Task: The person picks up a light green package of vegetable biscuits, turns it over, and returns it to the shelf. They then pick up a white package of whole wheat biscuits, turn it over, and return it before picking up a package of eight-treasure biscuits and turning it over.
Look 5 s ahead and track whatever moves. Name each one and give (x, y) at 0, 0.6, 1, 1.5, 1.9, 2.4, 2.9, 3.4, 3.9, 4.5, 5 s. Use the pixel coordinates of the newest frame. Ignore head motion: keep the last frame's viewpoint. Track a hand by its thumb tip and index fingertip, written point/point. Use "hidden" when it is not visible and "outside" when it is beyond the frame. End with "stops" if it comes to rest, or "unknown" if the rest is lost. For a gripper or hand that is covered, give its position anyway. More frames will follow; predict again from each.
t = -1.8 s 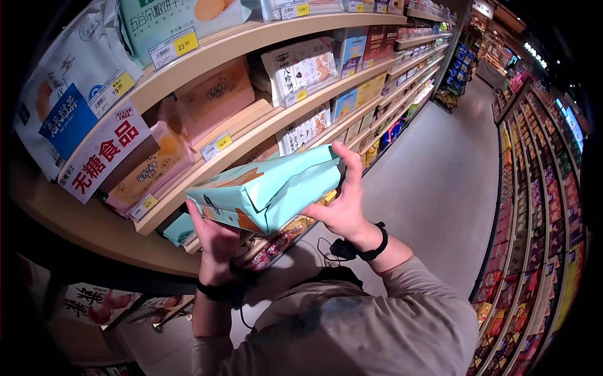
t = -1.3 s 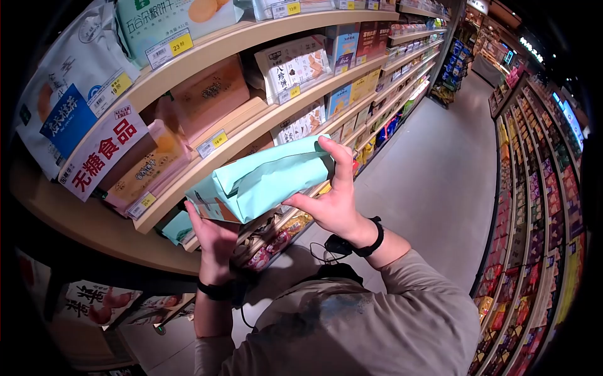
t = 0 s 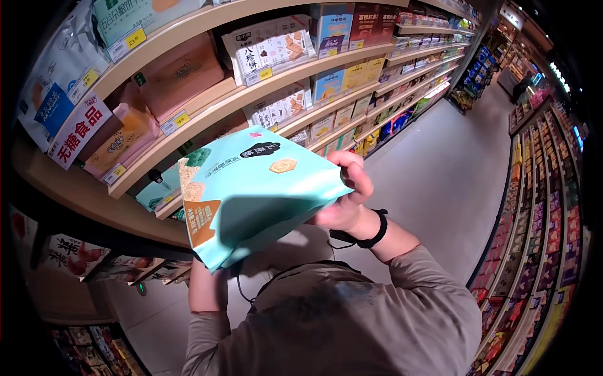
light green vegetable biscuit package: (256, 193) (268, 209) (280, 223) (306, 212) (325, 212) (305, 211) (236, 204) (184, 173) (193, 146) (192, 100) (210, 77)
left hand: (237, 216)/(232, 191) (283, 191)/(284, 171) (297, 198)/(294, 179) (319, 192)/(318, 174) (353, 190)/(356, 175) (332, 198)/(338, 183) (264, 212)/(271, 196) (214, 181)/(229, 170) (168, 183)/(191, 174) (190, 168)/(157, 127) (179, 109)/(149, 59)
right hand: (286, 207)/(342, 167) (316, 221)/(312, 166) (339, 208)/(330, 169) (363, 197)/(357, 167) (379, 201)/(378, 171) (361, 201)/(359, 167) (298, 192)/(287, 155) (241, 181)/(237, 140) (248, 174)/(255, 137) (264, 120)/(261, 106) (248, 151)/(240, 126)

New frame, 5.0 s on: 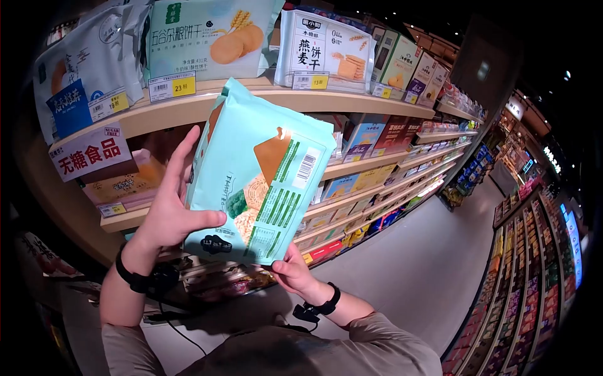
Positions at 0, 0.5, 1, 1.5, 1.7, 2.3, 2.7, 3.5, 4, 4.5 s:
light green vegetable biscuit package: (256, 179) (258, 178) (254, 177) (254, 169) (255, 160) (275, 145) (280, 143) (279, 203) (240, 119) (216, 4)
left hand: (225, 216)/(197, 129) (219, 201)/(222, 116) (231, 192)/(262, 113) (251, 156)/(300, 92) (256, 149)/(301, 89) (287, 125)/(329, 74) (305, 128)/(336, 75) (257, 186)/(243, 98) (224, 119)/(195, 57) outside
right hand: (274, 261)/(265, 228) (296, 238)/(300, 193) (289, 233)/(294, 191) (289, 227)/(277, 201) (289, 222)/(278, 193) (299, 208)/(290, 185) (305, 211)/(292, 179) (302, 237)/(343, 238) (251, 190)/(245, 194) (248, 44)/outside

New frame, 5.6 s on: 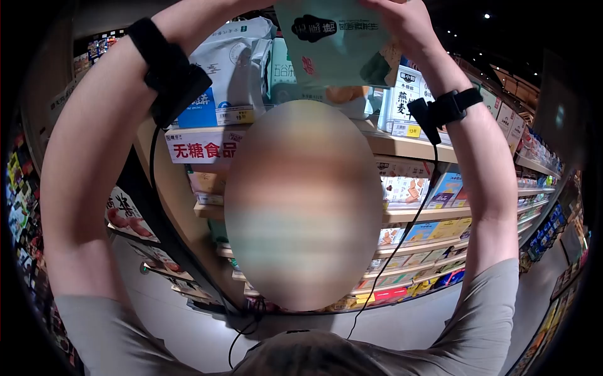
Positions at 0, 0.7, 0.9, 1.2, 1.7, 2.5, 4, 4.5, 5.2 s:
light green vegetable biscuit package: hidden (326, 40) (328, 51) (330, 66) (329, 80) (323, 85) stops
white whole wheat biscuit package: (226, 75) (226, 75) (226, 75) (226, 75) (226, 75) (226, 75) (207, 71) (187, 30) (151, 33)

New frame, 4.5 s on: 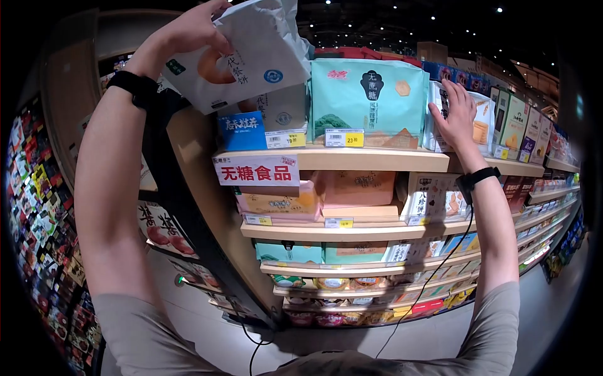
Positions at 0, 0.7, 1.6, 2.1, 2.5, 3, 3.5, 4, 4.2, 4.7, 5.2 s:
white whole wheat biscuit package: (240, 56) (272, 103) (376, 255) (368, 258) (357, 222) (378, 226) (387, 229) (389, 239) (385, 240) (386, 249) (391, 246)
left hand: (227, 47)/(236, 12) (231, 90)/(258, 59) (339, 247)/(317, 212) (346, 267)/(350, 241) (330, 246)/(340, 229) (330, 266)/(344, 242) (330, 264)/(339, 243) (338, 268)/(344, 244) (333, 269)/(338, 245) (329, 272)/(334, 260) (328, 276)/(333, 237)
right hand: (433, 102)/(446, 79) (441, 139)/(448, 108) (425, 250)/(414, 227) (409, 252)/(406, 231) (446, 261)/(409, 240) (413, 269)/(429, 231) (426, 264)/(438, 229) (431, 273)/(441, 235) (427, 276)/(438, 236) (415, 291)/(436, 252) (435, 281)/(452, 243)

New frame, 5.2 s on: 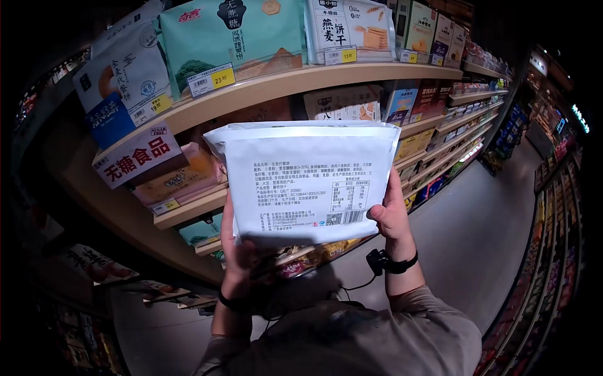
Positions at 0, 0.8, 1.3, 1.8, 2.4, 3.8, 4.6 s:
white whole wheat biscuit package: (306, 181) (306, 202) (312, 201) (314, 166) (341, 158) (347, 160) (307, 216)
left hand: (245, 243)/(237, 194) (214, 224)/(241, 206) (215, 221)/(247, 200) (256, 221)/(263, 150) (343, 207)/(316, 148) (291, 207)/(268, 172) (193, 222)/(230, 177)
right hand: (372, 206)/(377, 158) (380, 180)/(356, 174) (387, 180)/(360, 176) (372, 202)/(350, 184) (365, 191)/(332, 190) (371, 200)/(361, 176) (355, 201)/(379, 173)

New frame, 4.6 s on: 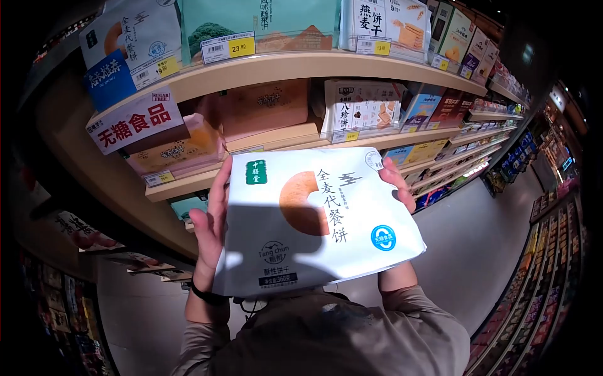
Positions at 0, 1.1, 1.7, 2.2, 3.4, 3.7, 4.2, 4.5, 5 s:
white whole wheat biscuit package: (316, 216) (325, 165) (354, 169) (335, 170) (312, 150) (290, 145) (282, 147) (283, 149) (287, 152)
left hand: (185, 208)/(234, 159) (288, 203)/(243, 143) (326, 192)/(293, 128) (310, 193)/(274, 132) (260, 198)/(240, 177) (248, 203)/(230, 179) (247, 211)/(229, 187) stops
right hand: (367, 206)/(398, 181) (336, 212)/(344, 186) (315, 221)/(315, 199) (298, 234)/(293, 209) (370, 174)/(360, 138) (357, 153)/(353, 117) (358, 143)/(347, 113) (365, 139)/(351, 112) (365, 142)/(351, 114)

